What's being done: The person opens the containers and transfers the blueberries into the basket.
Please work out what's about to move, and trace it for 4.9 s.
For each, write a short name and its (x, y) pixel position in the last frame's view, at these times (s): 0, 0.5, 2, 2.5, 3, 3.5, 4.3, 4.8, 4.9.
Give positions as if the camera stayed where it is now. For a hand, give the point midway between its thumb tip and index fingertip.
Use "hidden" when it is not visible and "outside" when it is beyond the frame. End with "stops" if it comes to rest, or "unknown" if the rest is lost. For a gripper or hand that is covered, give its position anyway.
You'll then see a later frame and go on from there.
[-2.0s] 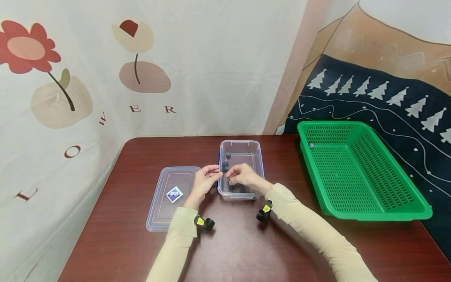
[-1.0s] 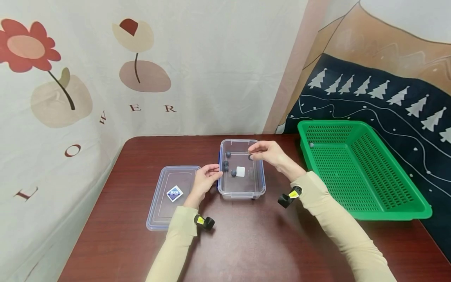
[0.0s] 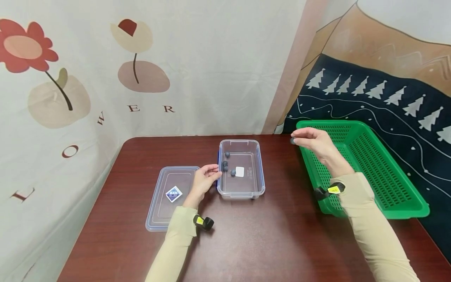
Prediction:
blueberry: (292, 141) (320, 140) (331, 148) (318, 157) stops
right hand: (287, 137) (316, 136) (327, 145) (326, 143) (320, 136) (306, 128) (269, 131) (247, 143) (243, 146)

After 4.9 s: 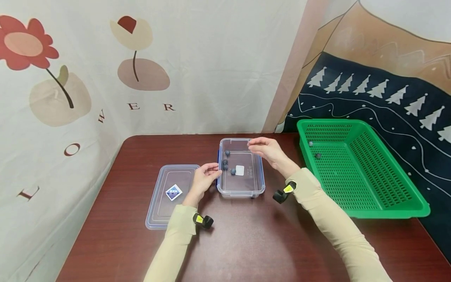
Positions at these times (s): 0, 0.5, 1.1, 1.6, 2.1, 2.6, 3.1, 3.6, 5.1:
blueberry: (233, 172) (233, 172) (233, 172) (233, 172) (234, 172) (234, 167) (243, 155) (263, 142) (332, 137)
right hand: (243, 145) (230, 157) (225, 165) (226, 169) (226, 170) (226, 165) (237, 152) (258, 139) (326, 134)

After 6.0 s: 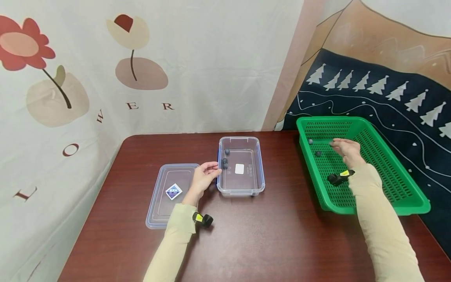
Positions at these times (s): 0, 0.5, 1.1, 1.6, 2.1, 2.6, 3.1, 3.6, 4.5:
blueberry: (331, 144) (322, 142) stops
right hand: (326, 142) (326, 139) (313, 127) (289, 123) (264, 127) (241, 134) (223, 144) (219, 152) (218, 158)

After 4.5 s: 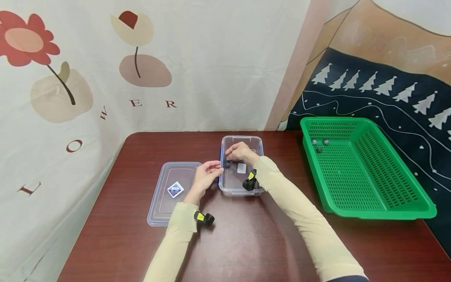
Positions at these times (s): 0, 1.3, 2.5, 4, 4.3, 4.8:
blueberry: (228, 160) (229, 159) (264, 128) (333, 132) (335, 139) (333, 146)
right hand: (220, 157) (221, 157) (259, 128) (329, 133) (332, 137) (328, 145)

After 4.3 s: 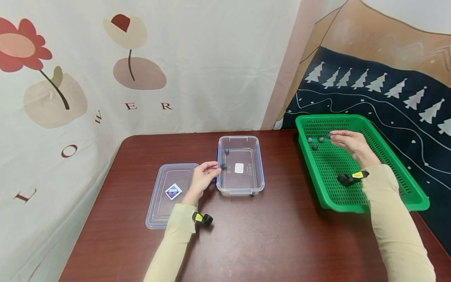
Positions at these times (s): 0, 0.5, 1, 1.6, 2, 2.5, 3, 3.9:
blueberry: (329, 136) (327, 143) (326, 146) hidden hidden hidden hidden hidden
right hand: (326, 135) (322, 142) (321, 145) (319, 134) (312, 125) (293, 121) (269, 122) (234, 136)

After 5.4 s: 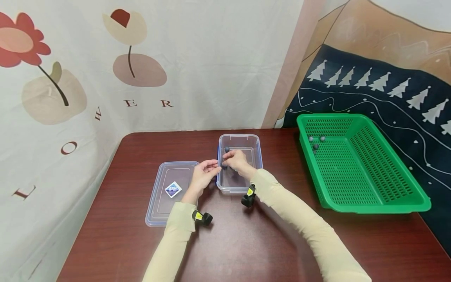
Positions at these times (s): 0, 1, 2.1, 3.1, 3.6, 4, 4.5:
blueberry: (224, 164) (225, 164) (250, 139) (304, 131) (322, 135) (327, 139) (318, 152)
right hand: (217, 162) (218, 163) (244, 137) (297, 128) (318, 133) (323, 138) (324, 138)

